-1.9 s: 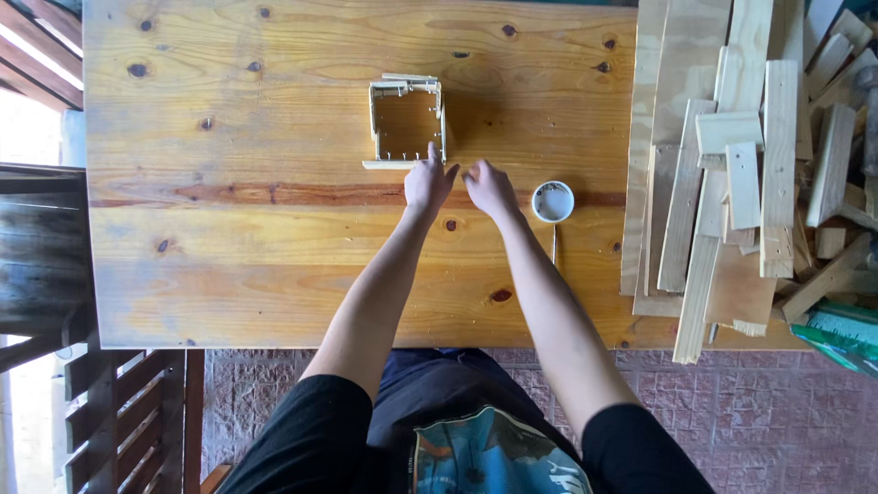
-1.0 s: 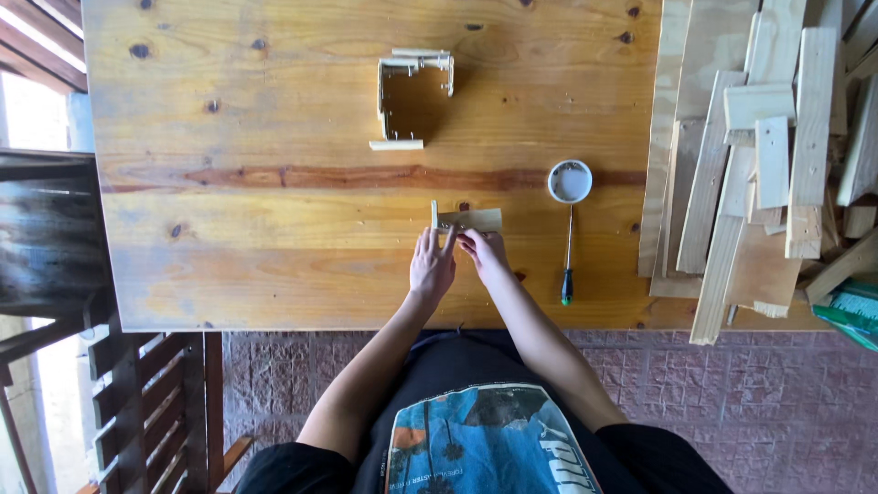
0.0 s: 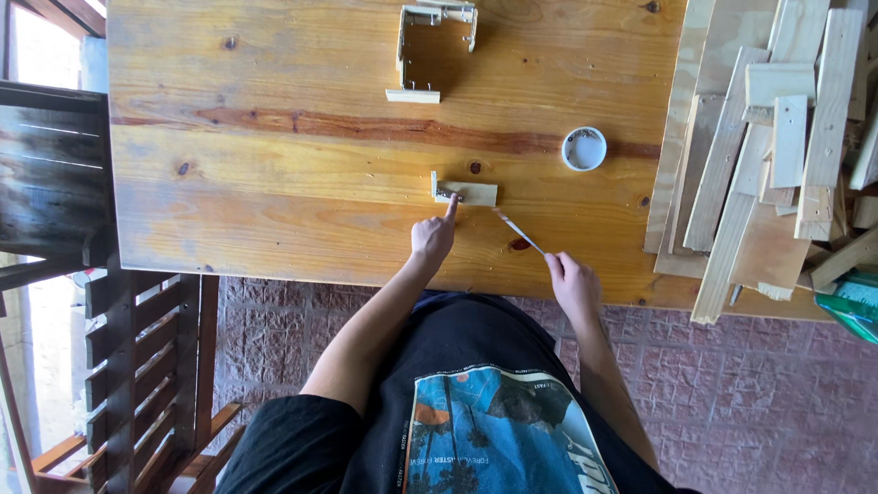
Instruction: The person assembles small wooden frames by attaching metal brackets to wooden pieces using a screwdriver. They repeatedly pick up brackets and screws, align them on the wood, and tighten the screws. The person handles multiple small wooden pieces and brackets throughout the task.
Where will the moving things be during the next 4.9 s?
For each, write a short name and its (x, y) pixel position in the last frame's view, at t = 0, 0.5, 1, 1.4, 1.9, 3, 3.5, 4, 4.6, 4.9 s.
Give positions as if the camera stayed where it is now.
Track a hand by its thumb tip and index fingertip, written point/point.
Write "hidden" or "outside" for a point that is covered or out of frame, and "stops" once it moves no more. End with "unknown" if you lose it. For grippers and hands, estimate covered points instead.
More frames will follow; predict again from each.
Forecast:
screwdriver with black and green handle: (538, 248) (499, 222) (494, 223) (482, 212) (466, 204) (456, 201) (452, 204) (446, 204) (502, 211) (518, 210)
right hand: (547, 257)/(554, 267) (502, 234)/(512, 224) (499, 235)/(508, 225) (492, 224)/(500, 221) (481, 205)/(496, 211) (463, 194)/(479, 188) (451, 206)/(457, 187) (447, 206)/(447, 178) (460, 204)/(463, 205) (474, 202)/(470, 198)

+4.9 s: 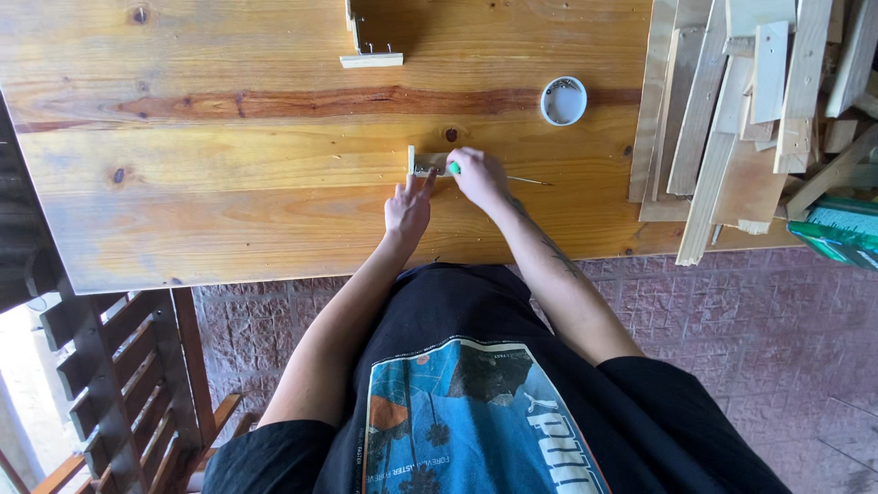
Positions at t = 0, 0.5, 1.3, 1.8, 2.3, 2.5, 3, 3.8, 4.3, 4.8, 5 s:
screwdriver with black and green handle: (505, 176) (587, 95) (458, 171) (454, 178) (446, 175) (450, 181) (435, 183) (442, 181) (439, 177) (431, 180) (430, 174)
longer flat wooden slat: (440, 163) (451, 171) (440, 188) stops
short wooden block with metal bracket: (412, 161) (418, 154) (427, 153) stops
right hand: (455, 169)/(451, 166) (576, 101)/(594, 86) (449, 172)/(466, 160) (447, 177)/(462, 170) (446, 170)/(467, 178) (456, 174)/(484, 193) (437, 166)/(467, 192) (440, 181)/(464, 185) (443, 193)/(439, 183) (430, 179)/(430, 161) (420, 178)/(429, 149)

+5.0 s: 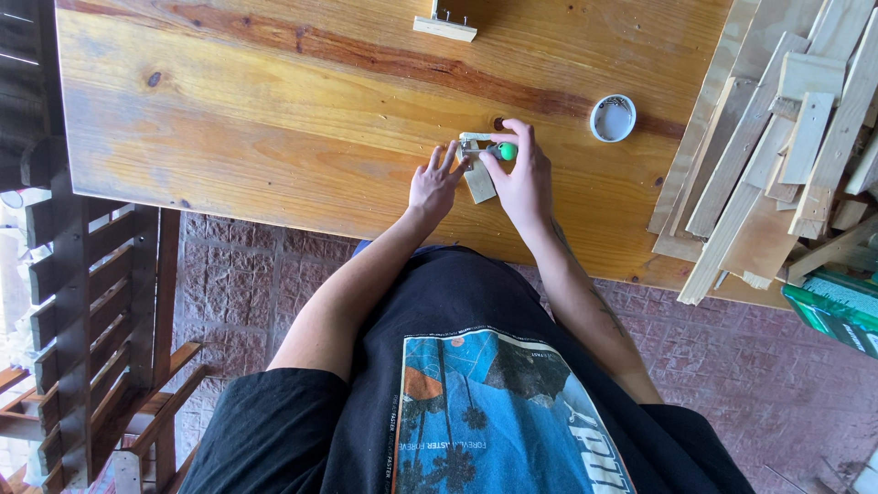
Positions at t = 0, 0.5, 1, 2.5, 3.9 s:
screwdriver with black and green handle: (495, 151) (534, 188) (516, 187) (553, 244) (661, 163)
longer flat wooden slat: (477, 176) (476, 179) (476, 173) (495, 179) (620, 175)
left hand: (449, 188)/(467, 161) (447, 190)/(469, 162) (442, 189)/(463, 169) (470, 135)/(469, 122) (469, 161)/(458, 158)
right hand: (484, 153)/(503, 125) (471, 160)/(481, 162) (465, 153)/(470, 155) (508, 203)/(518, 182) (641, 164)/(662, 149)

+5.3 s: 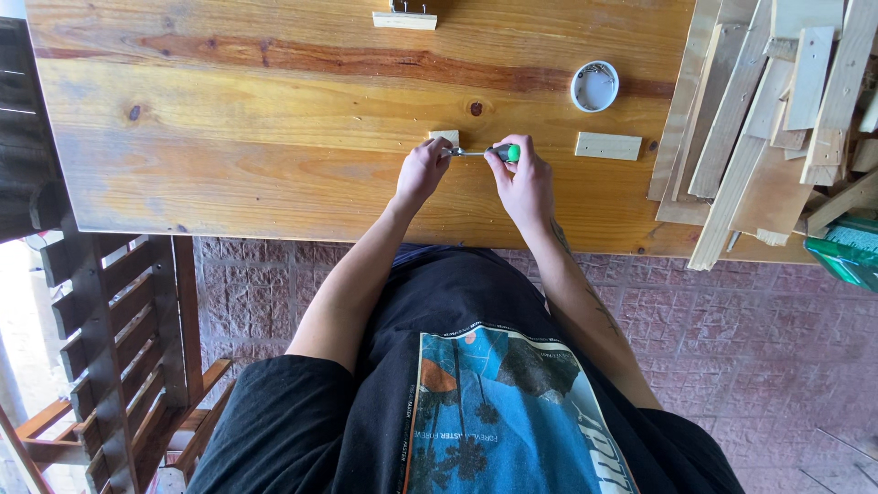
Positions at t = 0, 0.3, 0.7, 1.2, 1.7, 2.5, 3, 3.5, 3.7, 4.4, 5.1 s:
screwdriver with black and green handle: (494, 152) (494, 155) (493, 159) (489, 162) (483, 170) (489, 168) (488, 167) (487, 169) (483, 165) stops
right hand: (487, 155)/(505, 143) (488, 157)/(505, 146) (487, 162)/(504, 150) (484, 166)/(501, 153) (478, 176)/(492, 165) (485, 174)/(502, 162) (486, 173)/(501, 162) (497, 152)/(512, 181) (481, 150)/(515, 181) (476, 168)/(492, 164) (478, 156)/(497, 142)

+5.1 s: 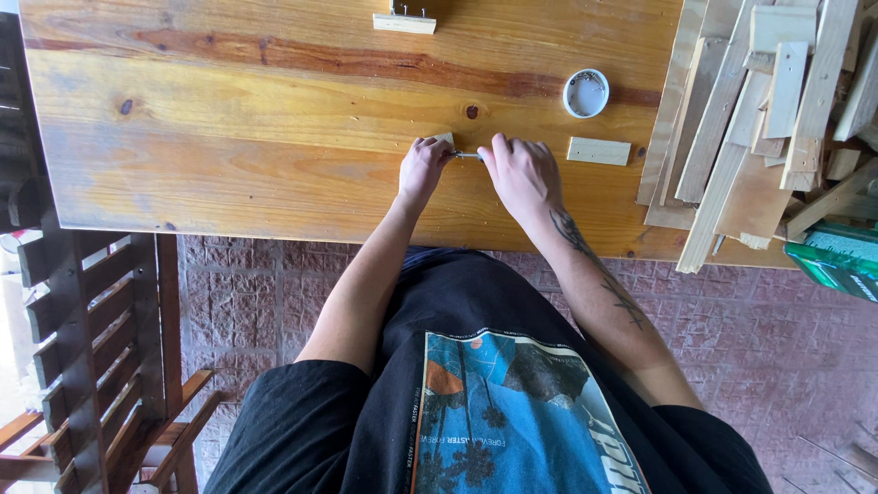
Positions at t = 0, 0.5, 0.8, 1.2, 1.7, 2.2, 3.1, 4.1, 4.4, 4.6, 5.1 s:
screwdriver with black and green handle: (479, 156) (480, 156) (483, 158) (482, 153) (480, 153) (483, 153) (477, 158) (489, 160) (528, 164) (532, 174) (520, 168)
right hand: (478, 153)/(496, 139) (485, 160)/(481, 150) (484, 150)/(505, 148) (482, 156)/(490, 146) (494, 162)/(484, 154) (493, 160)/(482, 148) (484, 166)/(475, 153) (490, 164)/(498, 159) (542, 178)/(552, 180) (536, 193)/(544, 197) (511, 188)/(526, 182)

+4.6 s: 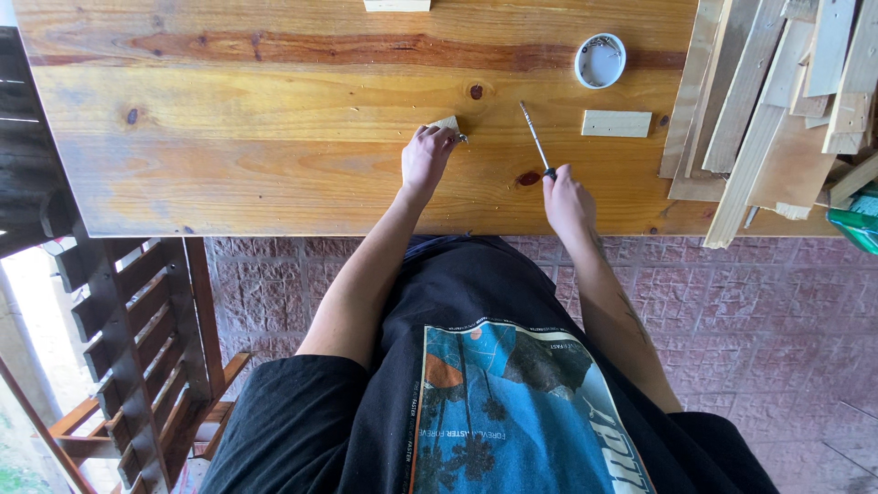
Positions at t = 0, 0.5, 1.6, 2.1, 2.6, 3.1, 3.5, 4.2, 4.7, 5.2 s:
screwdriver with black and green handle: (542, 155) (529, 149) (539, 167) (539, 167) (536, 158) (541, 136) (492, 150) (483, 136) (482, 139) (460, 119)
short wooden block with metal bracket: (446, 128) (448, 127) (446, 130) (446, 130) (446, 130) (446, 130) (448, 129) (457, 103) stops
left hand: (455, 142)/(453, 138) (458, 142)/(455, 139) (599, 60)/(602, 64) (583, 69)/(608, 54) (509, 161)/(519, 154) (422, 162)/(424, 147) (441, 151)/(436, 144) (444, 122)/(440, 116) stops
right hand: (545, 177)/(554, 180) (519, 172)/(535, 165) (609, 63)/(607, 59) (612, 63)/(606, 66) (527, 185)/(557, 174) (546, 149)/(558, 143) (496, 160)/(502, 154) (485, 141)/(497, 139) (484, 142)/(499, 148) (463, 116)/(477, 130)

